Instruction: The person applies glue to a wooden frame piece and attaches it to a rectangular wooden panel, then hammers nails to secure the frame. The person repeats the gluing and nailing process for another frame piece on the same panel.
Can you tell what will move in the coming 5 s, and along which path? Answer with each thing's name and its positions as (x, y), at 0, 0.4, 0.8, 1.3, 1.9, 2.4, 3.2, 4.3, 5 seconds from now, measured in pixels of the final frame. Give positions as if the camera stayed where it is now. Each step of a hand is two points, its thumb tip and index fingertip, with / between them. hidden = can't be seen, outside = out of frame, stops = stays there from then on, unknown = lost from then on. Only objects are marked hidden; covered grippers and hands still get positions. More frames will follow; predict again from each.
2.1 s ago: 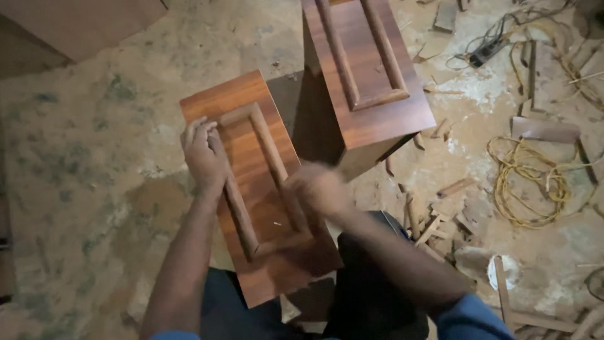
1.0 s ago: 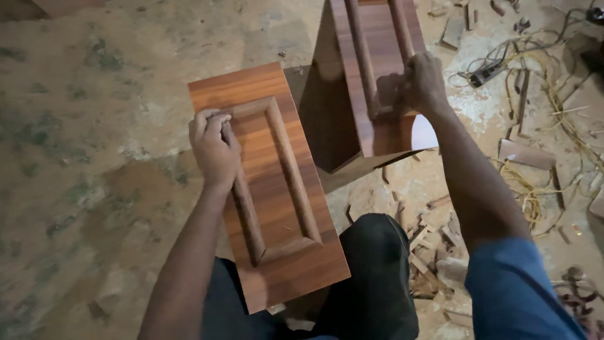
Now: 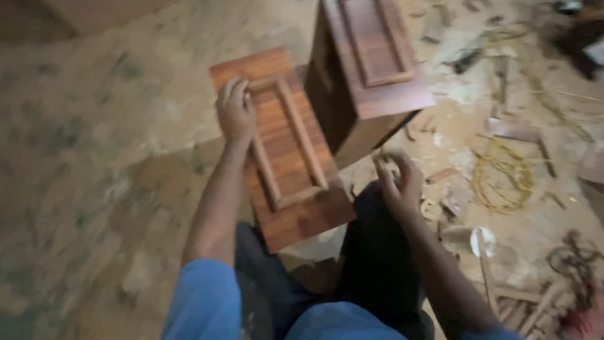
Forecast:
flat wooden glue stick: (486, 269) (474, 269) (453, 258) (462, 261) (454, 268) (450, 243) (340, 215) (340, 204) (341, 182)
short mitered wooden molding piece: (262, 84) (243, 101) (217, 107) (249, 192) (271, 200) (292, 210) (300, 208) (296, 216) (304, 221)
left hand: (246, 92)/(246, 83) (238, 98)/(232, 96) (223, 115)/(218, 96) (253, 191)/(258, 179) (272, 218)/(273, 204) (295, 218)/(296, 200) (290, 232)/(295, 206) (283, 236)/(293, 216) (290, 243)/(297, 222)
right hand: (380, 163)/(380, 156) (469, 278)/(484, 275) (444, 285)/(455, 283) (467, 274)/(464, 273) (457, 281)/(454, 275) (463, 270)/(454, 268) (379, 253)/(367, 237) (371, 233)/(368, 222) (375, 220)/(371, 203)

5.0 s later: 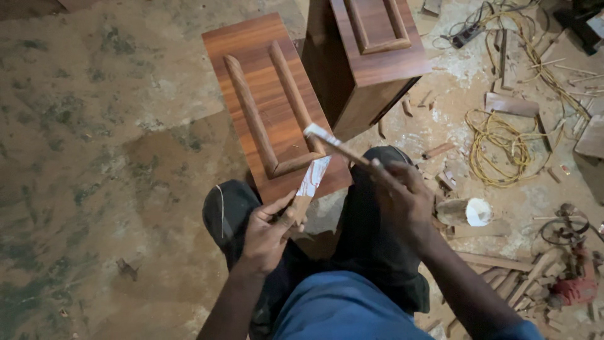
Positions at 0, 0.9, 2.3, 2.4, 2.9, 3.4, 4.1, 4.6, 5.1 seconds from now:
flat wooden glue stick: (343, 150) (337, 196) (298, 223) (299, 218) (289, 221) (289, 220) (292, 236) (321, 188) (314, 185)
short mitered wooden molding piece: (307, 190) (289, 202) (265, 206) (265, 207) (261, 204) (270, 201) (271, 203) (295, 203) (280, 198)
left hand: (293, 211)/(299, 193) (263, 189)/(264, 163) (255, 179)/(275, 175) (257, 179)/(275, 174) (252, 176)/(269, 172) (262, 174)/(270, 170) (265, 173)/(277, 167) (275, 185)/(281, 170) (287, 219)/(280, 194)
right hand: (378, 183)/(374, 164) (313, 236)/(313, 226) (348, 240)/(318, 227) (344, 243)/(315, 226) (333, 244)/(314, 225) (335, 239)/(316, 225) (339, 255)/(317, 233) (305, 239)/(311, 210) (337, 218)/(323, 209)

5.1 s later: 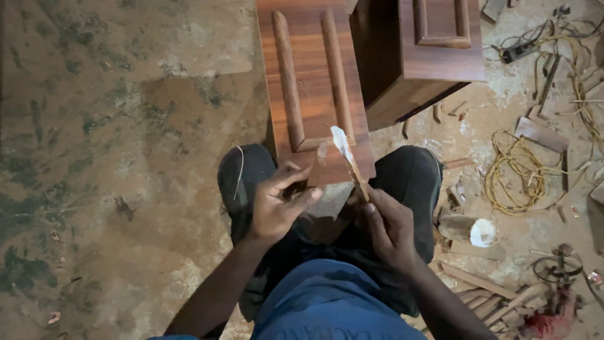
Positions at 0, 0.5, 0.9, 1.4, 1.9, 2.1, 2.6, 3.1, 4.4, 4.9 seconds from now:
flat wooden glue stick: (351, 165) (354, 170) (357, 164) (348, 158) (350, 156) (341, 156) (330, 160) (327, 192) (306, 176) (307, 169)
short mitered wooden molding piece: (316, 170) (310, 167) (312, 170) (316, 178) (311, 168) (308, 168) (310, 163) (292, 155) (267, 143) (274, 151)
left hand: (319, 193)/(316, 166) (310, 190)/(305, 163) (312, 193)/(308, 167) (315, 199)/(312, 175) (311, 188)/(309, 171) (306, 186)/(305, 172) (308, 179)/(309, 163) (290, 152)/(294, 154) (270, 136)/(269, 142) (273, 138)/(274, 146)
right hand: (368, 203)/(355, 191) (388, 204)/(375, 180) (380, 195)/(378, 175) (379, 186)/(378, 168) (375, 184)/(377, 168) (373, 183)/(375, 168) (349, 200)/(334, 194) (351, 213)/(341, 200) (350, 193)/(333, 181) (341, 188)/(335, 182)

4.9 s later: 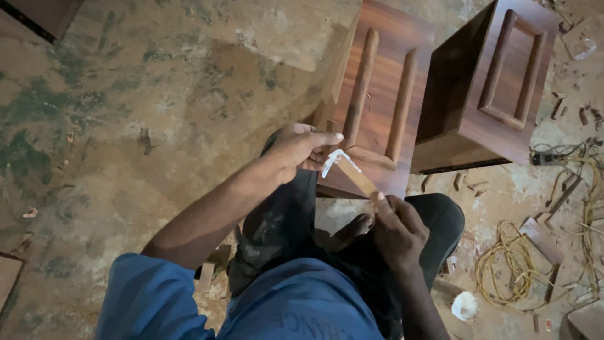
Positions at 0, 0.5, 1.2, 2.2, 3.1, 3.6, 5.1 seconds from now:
flat wooden glue stick: (356, 176) (373, 169) (447, 136) (432, 135) (435, 129) (432, 128) (401, 82)
short mitered wooden molding piece: (330, 147) (333, 150) (394, 43) (386, 65) (372, 66) (379, 65) (374, 66)
left hand: (336, 136)/(331, 143) (338, 137)/(332, 145) (385, 44)/(391, 41) (374, 68)/(384, 61) (364, 68)/(365, 65) (365, 66)/(369, 57) (346, 61)/(356, 49)
right hand: (378, 206)/(379, 197) (397, 201)/(397, 198) (433, 167)/(437, 154) (420, 165)/(424, 152) (422, 161)/(426, 150) (420, 161)/(424, 148) (393, 73)/(397, 73)

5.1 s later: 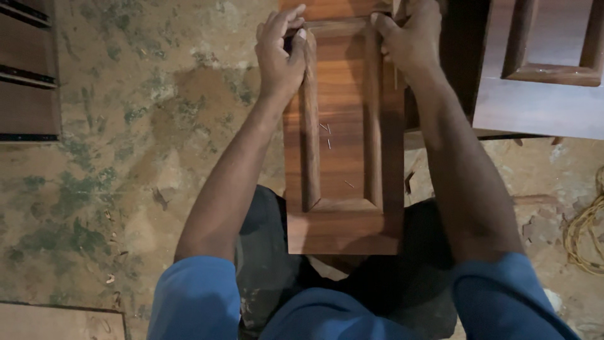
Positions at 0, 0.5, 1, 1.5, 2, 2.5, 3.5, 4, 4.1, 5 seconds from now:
flat wooden glue stick: (397, 24) (402, 17) (402, 23) (405, 13) (521, 92) (474, 250) (359, 268) (389, 265) (365, 263) (363, 255)
short mitered wooden molding piece: (338, 26) (342, 25) (342, 27) (344, 31) (366, 6) outside stops
short mitered wooden molding piece: (343, 205) (343, 205) (343, 205) (343, 205) (343, 205) (384, 207) (313, 264) (329, 253) (336, 256) (312, 267)
left hand: (299, 33)/(303, 10) (302, 32)/outside (304, 30)/(296, 2) (304, 25)/(304, 3) (317, 3)/outside (368, 211)/(376, 200) (293, 267)/(321, 253) (312, 267)/(333, 238) (323, 270)/(340, 239) (291, 271)/(318, 259)
right hand: (378, 15)/(387, 10) (382, 11)/(388, 2) (387, 12)/(389, 12) (390, 14)/(395, 6) (487, 141)/(487, 112) (460, 296)/(457, 260) (402, 315)/(389, 299) (412, 322)/(396, 306) (384, 313)/(370, 300) (406, 298)/(391, 287)

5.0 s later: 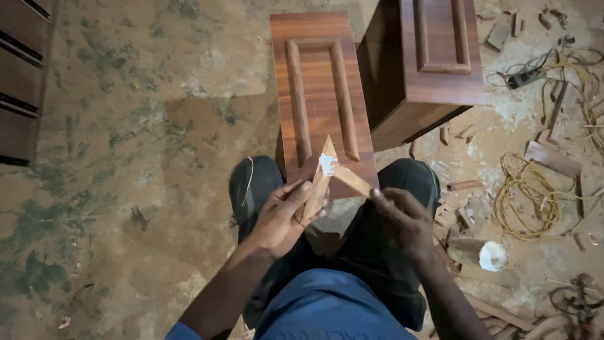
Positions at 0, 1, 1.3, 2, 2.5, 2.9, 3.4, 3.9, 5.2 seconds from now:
flat wooden glue stick: (352, 180) (366, 171) (367, 152) (345, 188) (354, 185) (346, 202) (346, 188) (308, 228) (324, 228)
short mitered wooden molding piece: (320, 181) (323, 190) (334, 196) (332, 194) (322, 187) (319, 192) (315, 208) (305, 201) (295, 199)
left hand: (305, 187)/(322, 182) (307, 194)/(324, 186) (317, 200)/(333, 191) (329, 207)/(331, 188) (324, 202)/(328, 185) (303, 183)/(305, 169) (297, 181)/(311, 170) (296, 179)/(309, 173) (296, 168)/(308, 166)
right hand: (389, 212)/(376, 191) (392, 204)/(393, 191) (397, 194)/(395, 177) (366, 209)/(358, 192) (332, 221)/(336, 195) (331, 221)/(334, 210) (330, 226)/(325, 196) (323, 236)/(316, 203) (358, 246)/(342, 227)

